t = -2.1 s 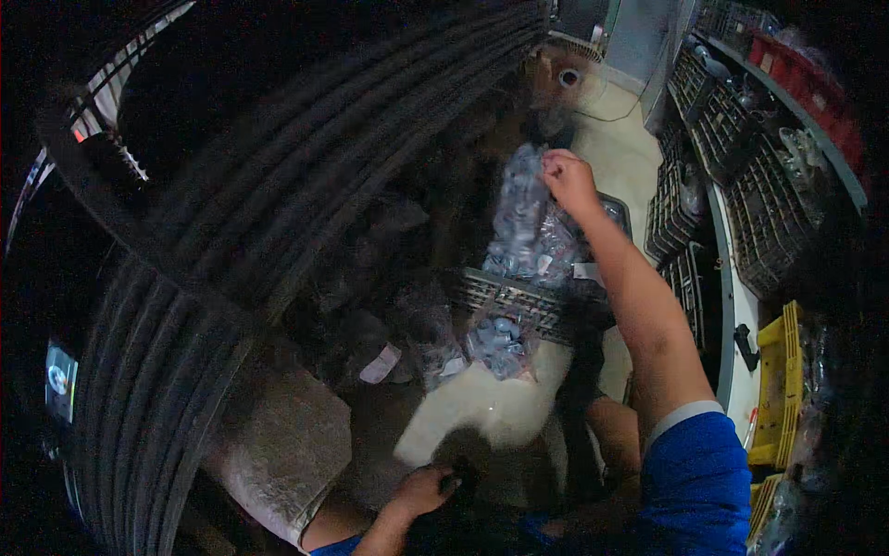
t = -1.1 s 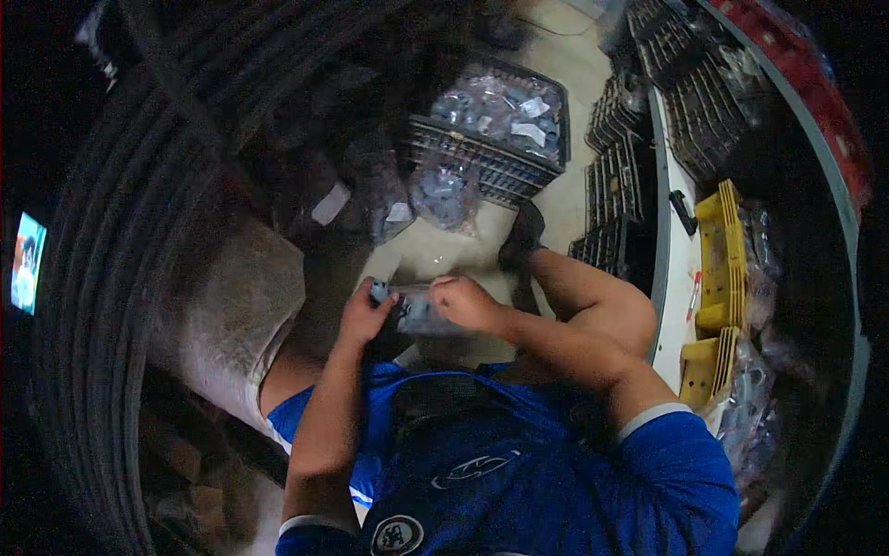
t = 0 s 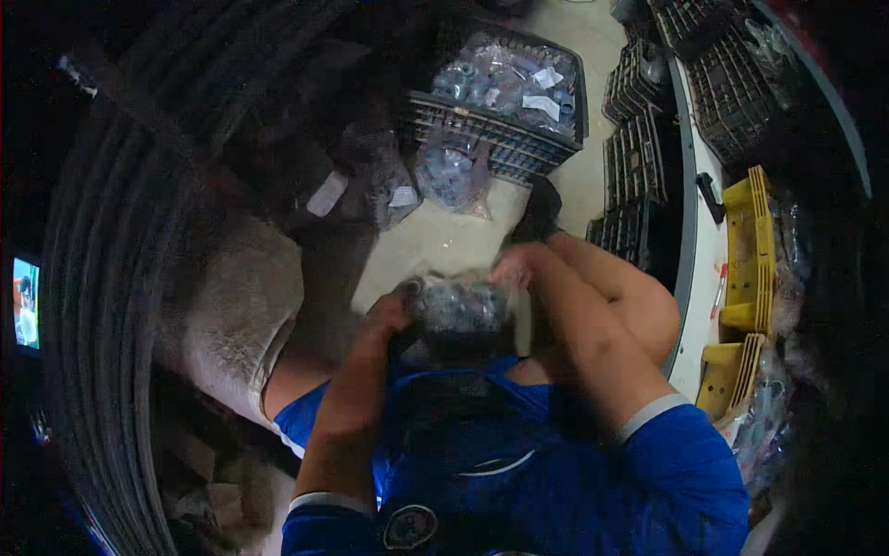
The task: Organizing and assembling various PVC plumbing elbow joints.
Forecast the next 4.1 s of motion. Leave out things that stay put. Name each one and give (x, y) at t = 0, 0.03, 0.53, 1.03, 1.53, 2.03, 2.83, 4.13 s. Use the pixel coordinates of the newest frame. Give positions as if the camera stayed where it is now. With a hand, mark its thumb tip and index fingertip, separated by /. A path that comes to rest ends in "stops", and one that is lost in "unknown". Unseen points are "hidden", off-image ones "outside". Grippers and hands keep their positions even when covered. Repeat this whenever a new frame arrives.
grey PVC threaded adapter: hidden hidden (386, 250) (391, 249) (419, 277) (410, 274) (409, 278) (426, 279)
grey PVC elbow joint: hidden hidden hidden (586, 86) (464, 249) (452, 257) (452, 247) (466, 261)
black pipe fitting: (410, 296) (422, 285) (370, 264) (366, 271) (383, 303) (378, 295) (384, 294) (395, 294)
left hand: (429, 298)/(419, 290) (438, 293)/(430, 284) (394, 260)/(384, 244) (391, 267)/(380, 247) (418, 302)/(403, 271) (416, 297)/(405, 270) (417, 296)/(411, 273) (426, 299)/(419, 274)
right hand: (509, 282)/(516, 283) (532, 266)/(535, 268) (574, 108)/(590, 98) (578, 99)/(582, 80) (470, 276)/(462, 234) (463, 279)/(456, 248) (465, 279)/(455, 227) (465, 296)/(438, 261)

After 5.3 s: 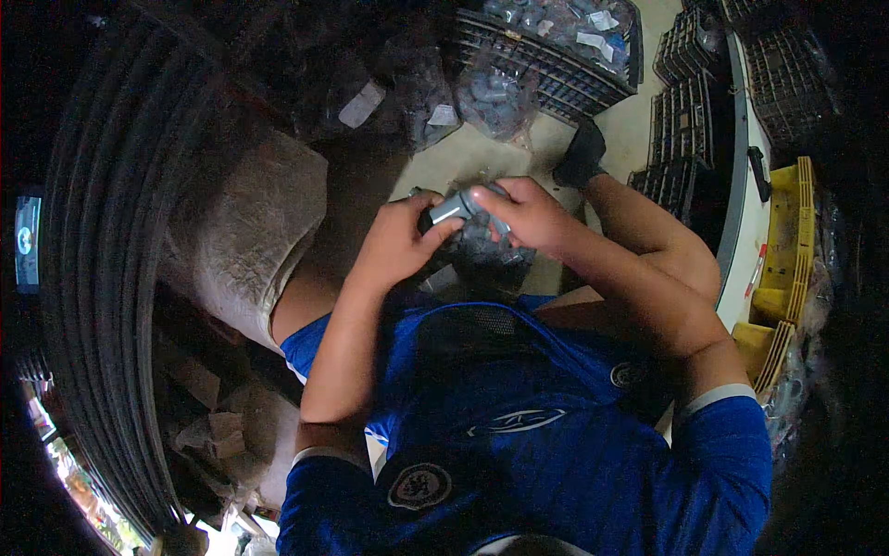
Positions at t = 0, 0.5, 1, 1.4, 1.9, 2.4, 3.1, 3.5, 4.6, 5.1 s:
clear bag of grey PVC adapters: (489, 250) (489, 250) (489, 250) (489, 250) (489, 250) (482, 231) (472, 193) (503, 162) (524, 267) (539, 265)
grey PVC threaded adapter: (447, 210) (444, 224) (448, 213) (453, 189) (517, 171) (504, 188) stops
grey PVC elbow joint: (482, 204) (477, 231) (483, 215) (483, 181) (519, 152) (517, 173) stops
black pipe fitting: (424, 221) (404, 215) (386, 209) (372, 205) (341, 187) (393, 218) (448, 230) hidden hidden hidden
bunch of grey PVC adapters: hidden hidden hidden hidden hidden hidden (437, 215) (460, 190) stops
left hand: (455, 233)/(439, 213) (443, 227)/(435, 219) (440, 221)/(431, 207) (388, 201)/(369, 193) (344, 192)/(343, 179) (398, 223)/(396, 211) (459, 251)/(451, 219) (450, 247)/(442, 222) (385, 174)/(382, 166) (402, 182)/(399, 166)
right hand: (473, 206)/(475, 212) (456, 223)/(461, 230) (477, 189)/(467, 219) (487, 186)/(483, 179) (501, 174)/(521, 158) (522, 217)/(522, 224) (498, 173)/(495, 187) (544, 169)/(553, 161) (510, 253)/(512, 248) (520, 188)/(513, 181)

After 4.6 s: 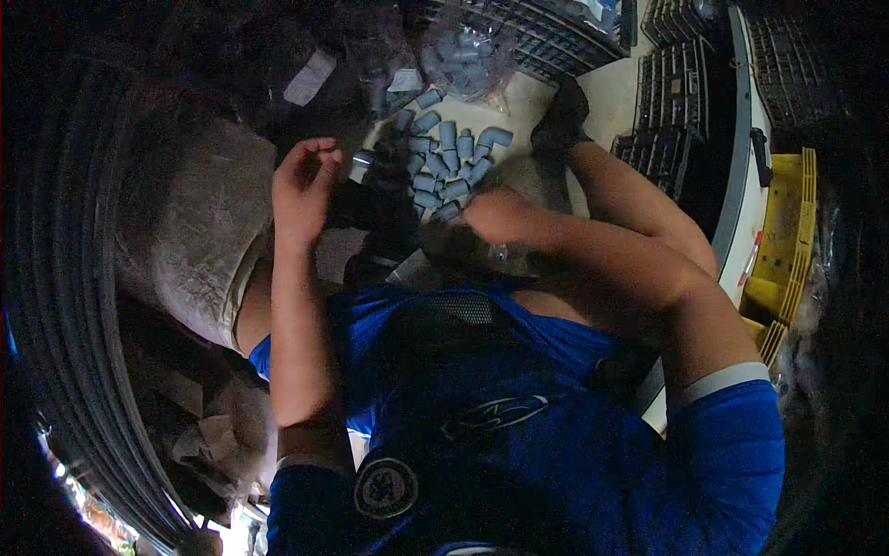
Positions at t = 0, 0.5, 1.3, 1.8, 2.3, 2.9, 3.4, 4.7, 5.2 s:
grey PVC threaded adapter: (481, 153) (481, 154) (464, 158) (379, 166) (388, 208) (373, 197) (380, 191) hidden hidden
grey PVC elbow joint: (495, 136) (491, 138) (506, 118) (441, 183) (456, 205) (434, 200) (428, 196) (458, 180) (420, 150)
black pipe fitting: hidden hidden (327, 205) (338, 168) (375, 178) hidden hidden hidden hidden
left hand: (340, 156)/(336, 146) (357, 168)/(353, 149) (326, 193)/(316, 168) (386, 160)/(338, 133) (437, 223)/(396, 169) (354, 178)/(367, 190) (355, 154)/(379, 174) (420, 171)/(421, 152) (412, 175)/(413, 145)
right hand: (487, 228)/(489, 222) (496, 153)/(488, 145) (512, 148)/(507, 101) (441, 200)/(424, 188) (442, 207)/(434, 211) (433, 238)/(432, 241) (418, 246)/(412, 193) (431, 212)/(439, 211) (452, 199)/(446, 148)

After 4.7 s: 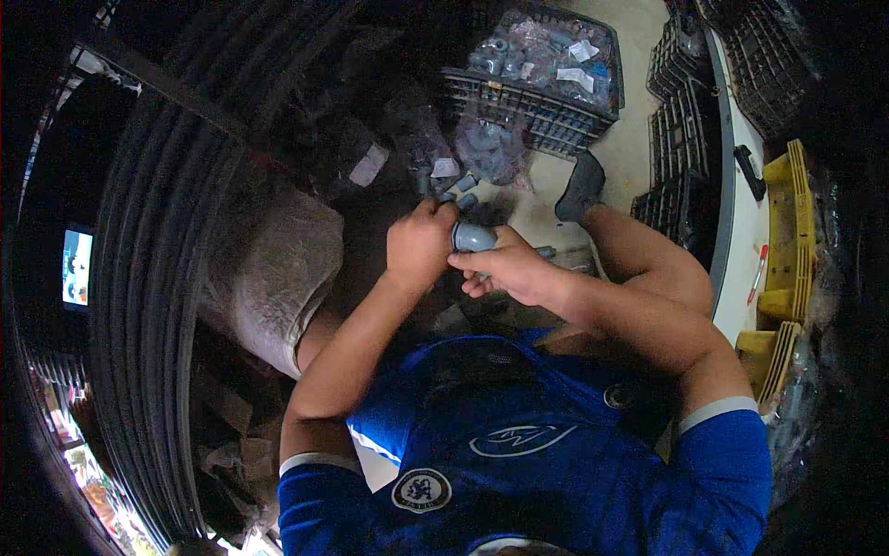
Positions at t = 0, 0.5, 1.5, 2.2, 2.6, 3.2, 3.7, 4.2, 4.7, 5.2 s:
grey PVC threaded adapter: hidden hidden hidden (438, 285) (439, 256) (453, 323) (399, 243) (448, 251) (445, 247) (453, 243)
grey PVC elbow joint: (474, 238) (444, 216) (442, 246) (458, 278) (468, 249) (470, 308) (424, 219) (465, 234) (461, 227) (469, 224)
left hand: (449, 234)/(448, 219) (442, 236)/(443, 215) (414, 247)/(407, 237) (451, 330)/(460, 311) (447, 276)/(442, 256) (463, 352)/(474, 336) (424, 262)/(420, 257) (460, 270)/(450, 258) (459, 261)/(448, 253) (468, 264)/(455, 252)
right hand: (453, 260)/(461, 261) (459, 243)/(458, 211) (443, 274)/(435, 252) (467, 279)/(455, 272) (473, 253)/(471, 238) (461, 279)/(440, 266) (462, 269)/(451, 251) (466, 276)/(459, 266) (479, 260)/(466, 268) (483, 275)/(462, 252)

